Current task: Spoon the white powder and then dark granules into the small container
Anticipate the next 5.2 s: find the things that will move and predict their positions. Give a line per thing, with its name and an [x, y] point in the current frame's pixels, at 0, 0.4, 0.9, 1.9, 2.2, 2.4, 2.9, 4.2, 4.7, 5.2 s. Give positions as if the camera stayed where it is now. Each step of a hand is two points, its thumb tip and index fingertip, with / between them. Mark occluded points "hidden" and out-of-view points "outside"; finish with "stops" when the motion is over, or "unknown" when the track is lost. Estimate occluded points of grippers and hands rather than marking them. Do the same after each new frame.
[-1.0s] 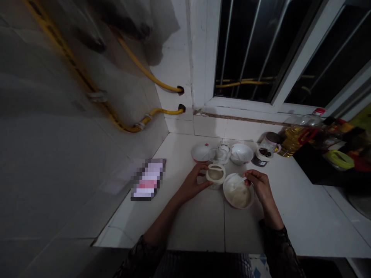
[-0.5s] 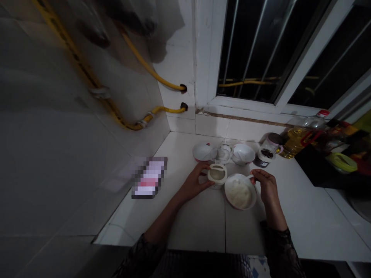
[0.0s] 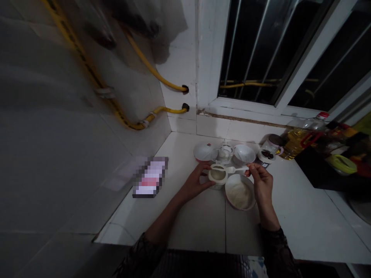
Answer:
small white plastic spoon: [238, 169] [233, 172] [234, 187] [243, 181] [243, 181] [243, 181] [225, 176] [240, 189] [239, 192] [246, 183]
right hand: [250, 165]/[247, 168] [244, 173]/[239, 176] [239, 179]/[237, 185] [250, 173]/[250, 177] [250, 173]/[250, 177] [250, 173]/[249, 175] [234, 176]/[229, 177] [245, 179]/[245, 184] [241, 184]/[242, 191] [251, 175]/[249, 179]

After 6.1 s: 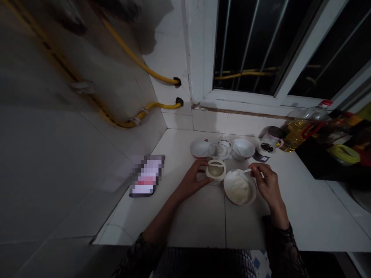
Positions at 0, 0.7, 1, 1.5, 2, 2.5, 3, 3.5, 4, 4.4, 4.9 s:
small white plastic spoon: [243, 171] [239, 183] [239, 182] [237, 185] [244, 178] [223, 172] [243, 174] [237, 188] [245, 180] [237, 187] [239, 190]
right hand: [253, 167]/[248, 171] [244, 173]/[244, 180] [245, 172]/[244, 180] [241, 175]/[240, 180] [250, 169]/[248, 172] [232, 173]/[225, 175] [250, 171]/[248, 174] [241, 180]/[242, 189] [249, 172]/[250, 177] [240, 179]/[241, 187] [244, 181]/[246, 189]

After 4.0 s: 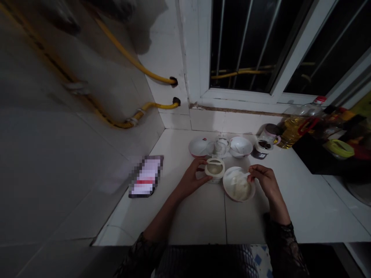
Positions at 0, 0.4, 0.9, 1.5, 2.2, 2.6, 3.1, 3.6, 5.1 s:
small white plastic spoon: [243, 177] [236, 183] [238, 186] [244, 178] [221, 170] [241, 168] [237, 184] stops
right hand: [248, 169]/[248, 173] [239, 175]/[240, 183] [242, 177]/[245, 185] [251, 169]/[250, 172] [231, 170]/[227, 174] [252, 165]/[250, 172] [240, 176]/[242, 185] [247, 173]/[247, 180] [244, 173]/[247, 183]

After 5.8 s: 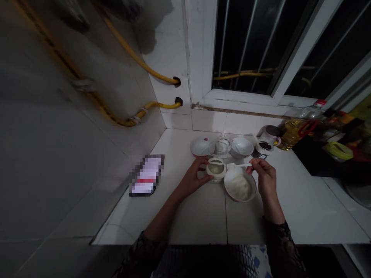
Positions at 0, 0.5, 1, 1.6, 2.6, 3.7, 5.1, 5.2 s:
small white plastic spoon: [239, 165] [234, 167] [237, 178] [241, 184] [245, 177] [221, 168] [244, 180] [246, 178]
right hand: [252, 161]/[250, 165] [249, 165]/[243, 172] [243, 173]/[241, 180] [246, 175]/[246, 183] [252, 169]/[252, 174] [229, 170]/[224, 173] [250, 169]/[251, 176] [251, 168]/[252, 174]

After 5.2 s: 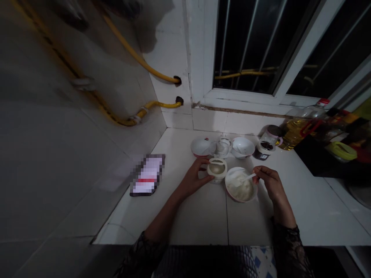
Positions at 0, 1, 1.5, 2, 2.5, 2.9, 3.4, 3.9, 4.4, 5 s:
small white plastic spoon: [247, 178] [221, 169] [222, 169] [251, 178] [252, 182] [251, 182] [249, 171] [222, 170] [248, 171] [249, 183]
right hand: [253, 168]/[253, 174] [227, 168]/[220, 169] [228, 168]/[222, 169] [259, 168]/[258, 175] [255, 171]/[256, 179] [255, 170]/[258, 176] [254, 162]/[256, 167] [233, 173]/[225, 176] [257, 162]/[257, 169] [253, 171]/[255, 178]

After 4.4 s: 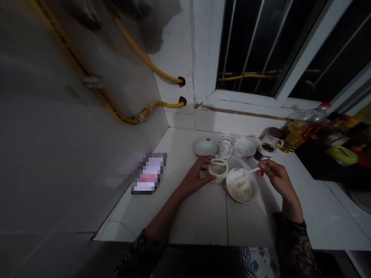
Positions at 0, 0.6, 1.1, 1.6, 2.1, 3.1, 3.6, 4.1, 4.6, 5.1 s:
small white plastic spoon: [249, 171] [250, 184] [250, 179] [235, 164] [240, 166] [245, 183] [249, 177] [229, 166] [247, 173] [243, 185]
right hand: [259, 163]/[259, 170] [254, 172]/[256, 179] [255, 170]/[257, 175] [248, 159]/[245, 164] [253, 161]/[250, 166] [250, 171]/[251, 176] [253, 169]/[253, 173] [240, 163]/[237, 167] [253, 165]/[253, 172] [246, 172]/[248, 178]

